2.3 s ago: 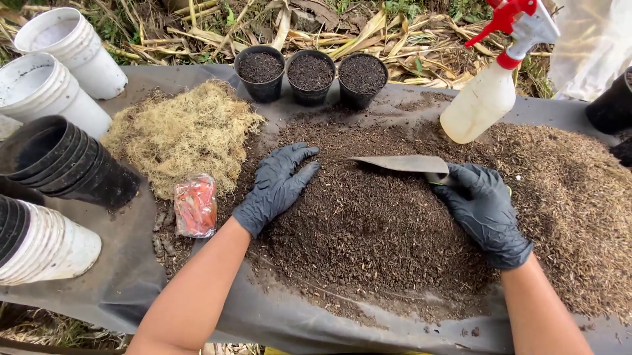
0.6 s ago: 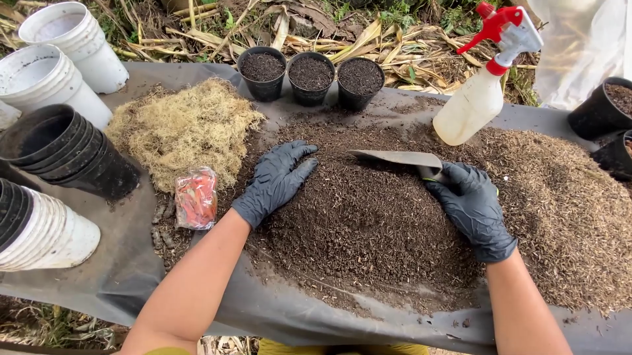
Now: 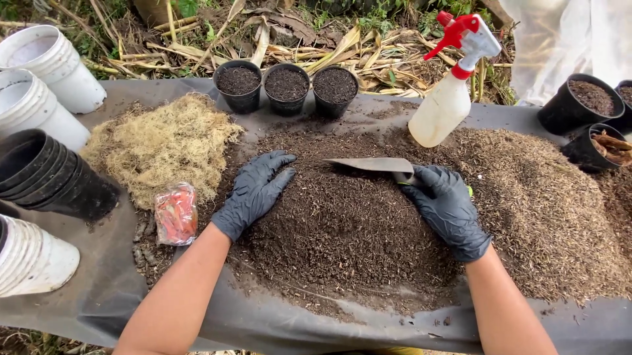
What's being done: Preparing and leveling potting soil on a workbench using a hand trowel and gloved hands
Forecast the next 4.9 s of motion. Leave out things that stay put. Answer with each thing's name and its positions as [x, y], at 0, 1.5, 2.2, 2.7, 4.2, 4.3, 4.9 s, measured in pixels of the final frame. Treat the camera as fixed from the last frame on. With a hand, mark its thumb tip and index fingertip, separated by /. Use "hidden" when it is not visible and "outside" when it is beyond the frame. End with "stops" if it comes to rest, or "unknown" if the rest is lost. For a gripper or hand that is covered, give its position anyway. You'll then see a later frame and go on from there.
metal hand trowel with green handle: [393, 166] [396, 186] [387, 188] [391, 261] [422, 198] [434, 218] [399, 235]
left hand: [293, 169]/[296, 154] [288, 170]/[298, 159] [282, 169]/[309, 157] [306, 222]/[312, 159] [290, 180]/[304, 159] stops
right hand: [398, 189]/[402, 172] [408, 202]/[409, 174] [408, 199]/[403, 183] [413, 271]/[406, 250] [431, 215]/[440, 217] [444, 241]/[459, 248] [424, 234]/[415, 224]

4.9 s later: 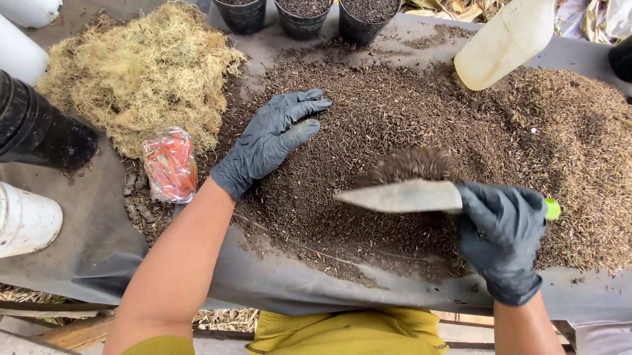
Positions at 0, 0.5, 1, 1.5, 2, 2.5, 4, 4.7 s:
metal hand trowel with green handle: [434, 196] [510, 189] [458, 179] [517, 154] [544, 151] [537, 139] [441, 64] [461, 132]
left hand: [315, 126]/[329, 101] [313, 126]/[327, 102] [317, 124]/[329, 100] [316, 127]/[329, 103] [316, 126]/[330, 103] [314, 127]/[328, 103] [304, 116]/[323, 91] [323, 138]/[338, 94]
right hand: [464, 196]/[458, 186] [513, 206]/[538, 203] [477, 185]/[478, 172] [526, 174]/[544, 176] [550, 167]/[558, 164] [536, 177]/[553, 171] [442, 78]/[452, 95] [511, 130]/[478, 113]

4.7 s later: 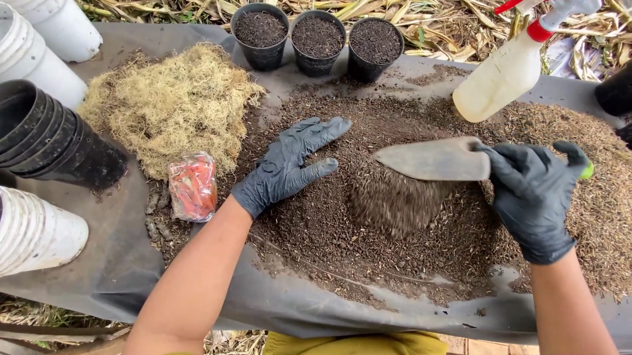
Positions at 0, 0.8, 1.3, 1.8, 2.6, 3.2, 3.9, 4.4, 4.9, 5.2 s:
metal hand trowel with green handle: [462, 161] [422, 100] [382, 111] [496, 126] [479, 127] [472, 116] [440, 121] [434, 108] [483, 109] [492, 117]
left hand: [337, 164]/[350, 125] [299, 119]/[292, 87] [307, 124]/[304, 97] [337, 169]/[344, 127] [337, 159]/[334, 139] [336, 159]/[334, 142] [336, 160]/[330, 136] [337, 159]/[333, 142] stops
right hand: [508, 160]/[476, 144] [450, 112]/[439, 113] [401, 125]/[393, 107] [497, 143]/[521, 148] [492, 137]/[497, 128] [484, 134]/[495, 129] [451, 141]/[459, 133] [463, 137]/[444, 111] [505, 132]/[494, 111] [517, 155]/[509, 125]

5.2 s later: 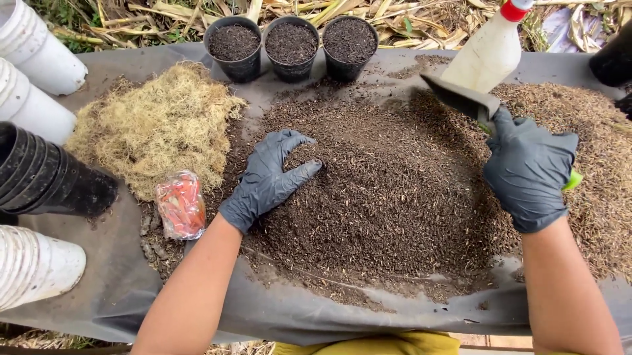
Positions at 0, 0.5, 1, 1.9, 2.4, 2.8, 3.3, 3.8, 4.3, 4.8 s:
metal hand trowel with green handle: [476, 105] [465, 125] [477, 116] [463, 118] [456, 120] [458, 117] [467, 142] [459, 138] [436, 137] [409, 100]
left hand: [318, 165]/[316, 144] [318, 165]/[315, 144] [317, 166]/[313, 143] [290, 129]/[288, 92] [327, 103]/[344, 109] [422, 155]/[439, 147] [338, 193]/[353, 180] [311, 192]/[318, 187] stops
right hand: [505, 141]/[494, 110] [486, 164]/[482, 148] [500, 140]/[492, 118] [489, 142]/[480, 123] [476, 142]/[472, 123] [475, 141]/[475, 125] [503, 142]/[493, 129] [487, 148]/[478, 130] [488, 168]/[460, 138] [443, 110]/[432, 113]

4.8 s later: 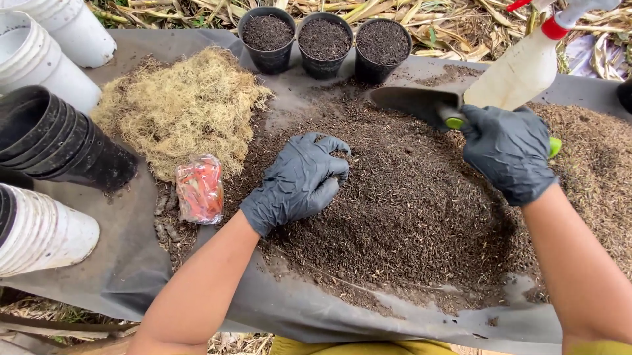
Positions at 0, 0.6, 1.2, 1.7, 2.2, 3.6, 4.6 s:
metal hand trowel with green handle: [438, 106] [445, 131] [460, 109] [439, 116] [423, 99] [445, 188] [450, 195]
left hand: [336, 187]/[341, 185] [345, 159]/[348, 110] [346, 160]/[341, 112] [342, 159]/[337, 112] [320, 132]/[301, 101] [344, 162]/[352, 141] [338, 164]/[343, 128]
right hand: [473, 120]/[460, 122] [467, 156]/[475, 135] [469, 115]/[475, 112] [456, 143]/[462, 125] [433, 104]/[439, 100] [459, 200]/[472, 221] [459, 204]/[471, 204]

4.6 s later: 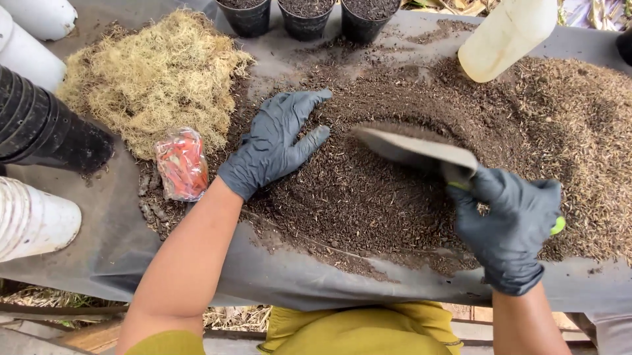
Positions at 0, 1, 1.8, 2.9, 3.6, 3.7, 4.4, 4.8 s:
metal hand trowel with green handle: [444, 159] [437, 219] [456, 182] [477, 173] [513, 208] [521, 225] [471, 157] [543, 108]
left hand: [327, 131]/[330, 92] [311, 128]/[325, 108] [306, 126]/[321, 105] [326, 129]/[324, 87] [323, 123]/[326, 100] stops
right hand: [453, 167]/[466, 166] [445, 228]/[461, 236] [457, 208]/[479, 227] [491, 186]/[498, 168] [545, 224]/[540, 213] [540, 244]/[546, 238] [486, 170]/[500, 149] [557, 131]/[559, 130]

